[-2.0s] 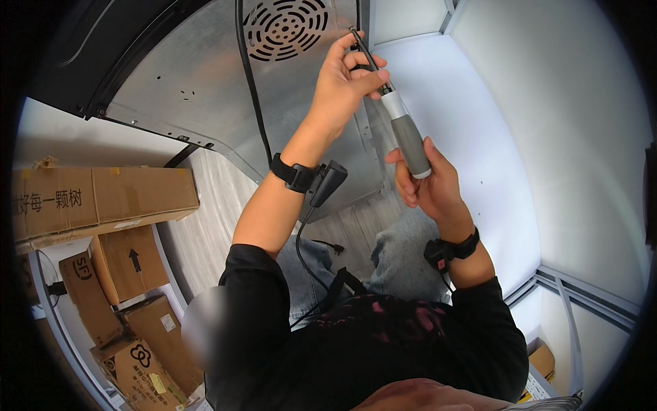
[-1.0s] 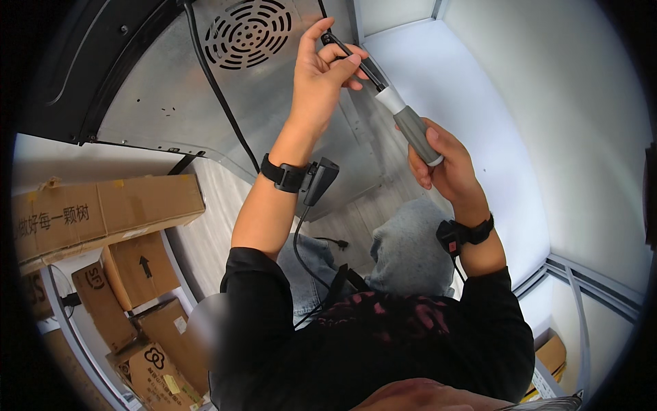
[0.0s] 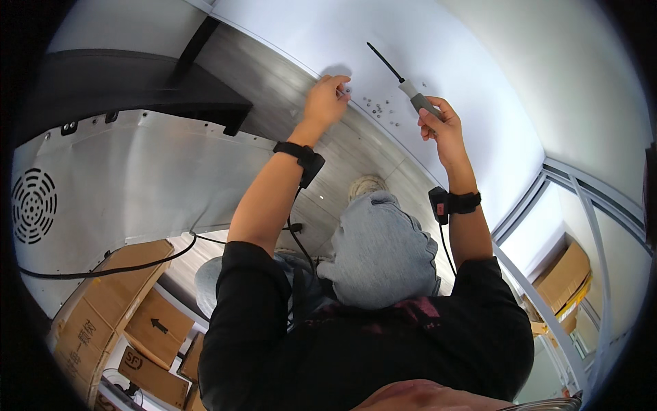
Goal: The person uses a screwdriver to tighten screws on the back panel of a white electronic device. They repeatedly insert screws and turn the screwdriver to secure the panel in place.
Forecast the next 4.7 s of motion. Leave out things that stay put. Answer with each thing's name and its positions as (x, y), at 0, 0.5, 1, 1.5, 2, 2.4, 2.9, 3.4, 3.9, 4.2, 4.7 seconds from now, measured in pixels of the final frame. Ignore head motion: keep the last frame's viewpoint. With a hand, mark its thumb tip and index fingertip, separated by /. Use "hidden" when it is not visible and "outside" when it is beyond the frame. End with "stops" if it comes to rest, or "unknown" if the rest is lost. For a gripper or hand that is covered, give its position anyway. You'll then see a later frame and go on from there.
gray and white screwdriver: (409, 89) (411, 94) (402, 87) (366, 95) (287, 91) (212, 148) (162, 297) (160, 269) (154, 266) (154, 267) (150, 273)
small metal screw: hidden hidden hidden (300, 81) (204, 118) (146, 170) (140, 252) (119, 236) (114, 229) (113, 227) (106, 261)
left hand: (347, 94)/(348, 78) (359, 102)/(361, 93) (363, 102)/(366, 98) (290, 82)/(299, 81) (194, 121)/(205, 114) (137, 171)/(148, 169) (133, 251)/(141, 250) (119, 240)/(121, 233) (115, 233)/(115, 226) (115, 232)/(115, 225) (120, 246)/(124, 239)
right hand: (422, 110)/(420, 101) (424, 115)/(423, 107) (417, 107)/(416, 99) (390, 111)/(387, 93) (321, 102)/(307, 74) (276, 154)/(206, 138) (198, 312)/(162, 315) (183, 298)/(175, 280) (176, 301)/(172, 280) (176, 301)/(173, 281) (168, 303)/(174, 286)

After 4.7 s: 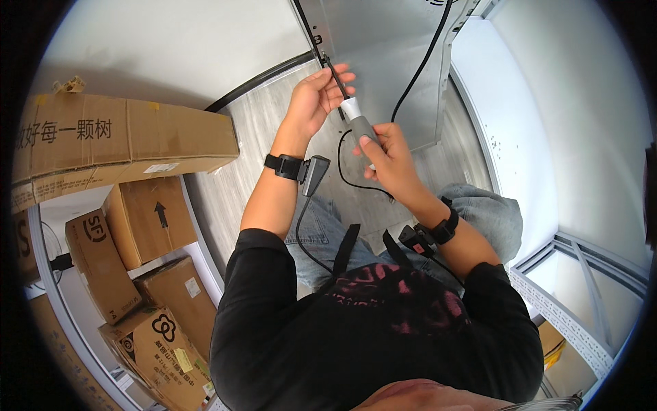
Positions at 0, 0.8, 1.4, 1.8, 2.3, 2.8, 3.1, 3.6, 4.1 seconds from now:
left hand: (328, 68)/(342, 69) (339, 79)/(351, 86) (351, 97)/(359, 89) (347, 95)/(353, 81) (349, 99)/(352, 83) (349, 101)/(352, 84) (355, 103)/(360, 85) (354, 96)/(361, 79) (356, 93)/(353, 80)
right hand: (361, 140)/(371, 135) (362, 135)/(368, 137) (362, 132)/(365, 131) (364, 134)/(368, 134) (355, 135)/(359, 139) (366, 128)/(361, 135) (371, 123)/(357, 135) (373, 120)/(356, 135) (364, 129)/(359, 130)

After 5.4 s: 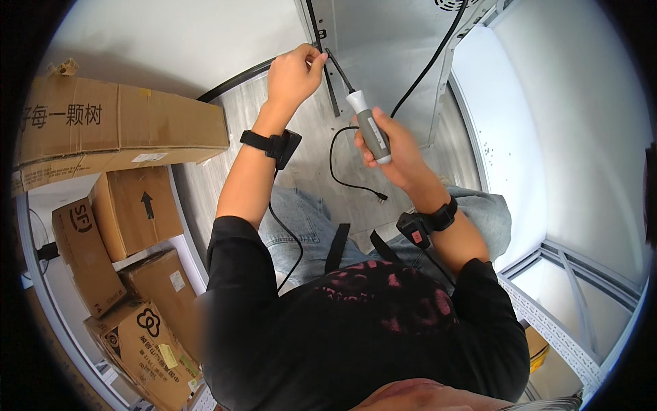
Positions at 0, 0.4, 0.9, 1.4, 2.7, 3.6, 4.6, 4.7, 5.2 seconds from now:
gray and white screwdriver: (358, 103) (356, 103) (366, 113) (541, 129) (502, 181) (498, 159) (500, 120) (498, 122) (432, 118)
small metal screw: hidden hidden hidden hidden hidden (481, 119) (434, 74) (431, 76) (363, 70)
left hand: (324, 56)/(316, 57) (320, 50)/(314, 54) (318, 49)/(311, 53) (417, 118)/(410, 118) (482, 154)/(481, 152) (476, 115)/(479, 120) (428, 69)/(436, 74) (423, 72)/(431, 77) (355, 66)/(364, 70)
right hand: (378, 111)/(358, 123) (364, 121)/(358, 122) (388, 129)/(362, 135) (547, 156)/(536, 143) (499, 191)/(499, 186) (499, 173)/(502, 164) (513, 146)/(511, 123) (512, 147)/(509, 124) (449, 148)/(462, 119)

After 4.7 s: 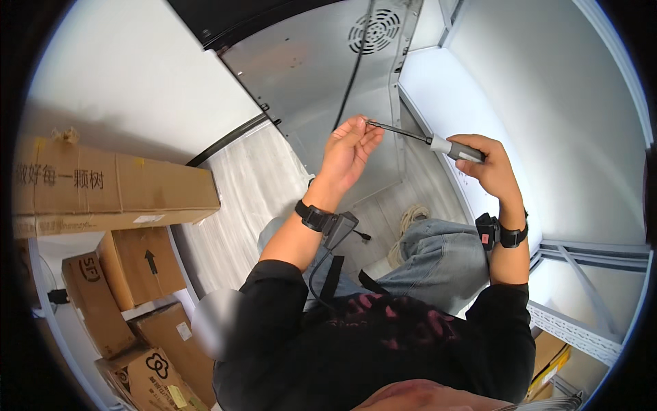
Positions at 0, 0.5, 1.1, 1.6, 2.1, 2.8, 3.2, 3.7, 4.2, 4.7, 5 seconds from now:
gray and white screwdriver: (440, 146) (370, 161) (308, 155) (300, 151) (296, 150) (293, 149) (289, 151) (293, 149) stops
small metal screw: (368, 121) (309, 129) (275, 99) (269, 95) (261, 100) stops
left hand: (360, 119)/(367, 121) (301, 127)/(310, 129) (269, 101)/(279, 97) (266, 98)/(275, 97) (273, 107)/(286, 107) (275, 115)/(288, 116) (274, 112)/(286, 118) (277, 115)/(287, 118) (278, 113)/(285, 119) (280, 113)/(288, 115) (274, 108)/(287, 108)
right hand: (459, 165)/(452, 144) (391, 183)/(396, 155) (313, 192)/(325, 171) (303, 185)/(315, 169) (303, 179)/(311, 169) (300, 177)/(301, 182) (300, 179)/(303, 180) (297, 189)/(307, 177) (301, 178)/(304, 178) (301, 182)/(307, 177) (310, 170)/(300, 177)

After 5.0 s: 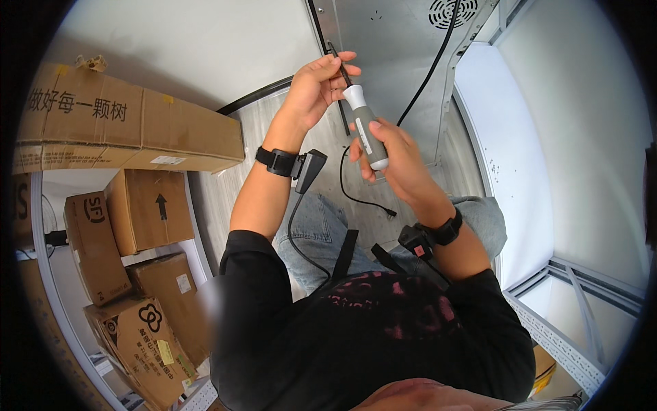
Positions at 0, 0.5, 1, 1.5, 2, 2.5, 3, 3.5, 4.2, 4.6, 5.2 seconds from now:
gray and white screwdriver: (355, 99) (352, 101) (352, 108) (436, 124) (516, 158) (506, 174) (507, 175) (501, 172) (480, 133) (484, 112) (487, 106)
small metal screw: hidden hidden hidden hidden hidden hidden hidden hidden (450, 102) (443, 84) (442, 75)
left hand: (339, 56)/(351, 60) (340, 60)/(342, 68) (344, 63)/(335, 77) (400, 93)/(403, 102) (489, 148)/(490, 148) (485, 163)/(484, 157) (486, 160)/(483, 158) (479, 136)/(481, 139) (445, 99)/(450, 101) (439, 80)/(443, 84) (439, 71)/(445, 75)
right hand: (372, 124)/(356, 131) (354, 136)/(356, 131) (357, 136)/(347, 137) (451, 147)/(451, 135) (525, 171)/(521, 165) (509, 186)/(507, 182) (509, 186)/(509, 182) (506, 183)/(506, 177) (488, 145)/(488, 134) (495, 126)/(496, 113) (502, 126)/(501, 115)

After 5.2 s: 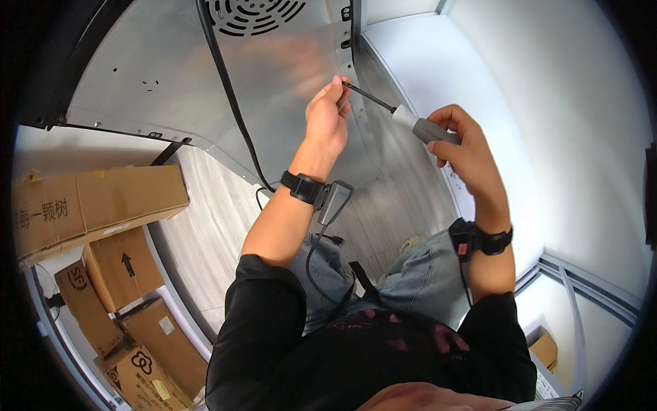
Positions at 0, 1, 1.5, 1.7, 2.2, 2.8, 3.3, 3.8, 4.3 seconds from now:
gray and white screwdriver: (404, 117) (391, 105) (388, 101) (388, 102) (388, 100) (389, 102) (390, 100) (382, 100) (380, 100)
small metal screw: (342, 81) (346, 35) (351, 35) stops
left hand: (335, 78)/(347, 81) (341, 38)/(352, 38) (360, 51)/(377, 53) (377, 82)/(392, 75) (382, 86)/(397, 78) (386, 83)/(397, 94) (379, 81)/(398, 92) (357, 63)/(370, 58) (353, 55)/(365, 57)
right hand: (431, 144)/(431, 124) (402, 145)/(412, 124) (404, 135)/(408, 121) (400, 139)/(410, 122) (394, 154)/(415, 130) (398, 150)/(414, 133) (395, 156)/(419, 133) (392, 156)/(414, 131) (390, 153)/(408, 128)

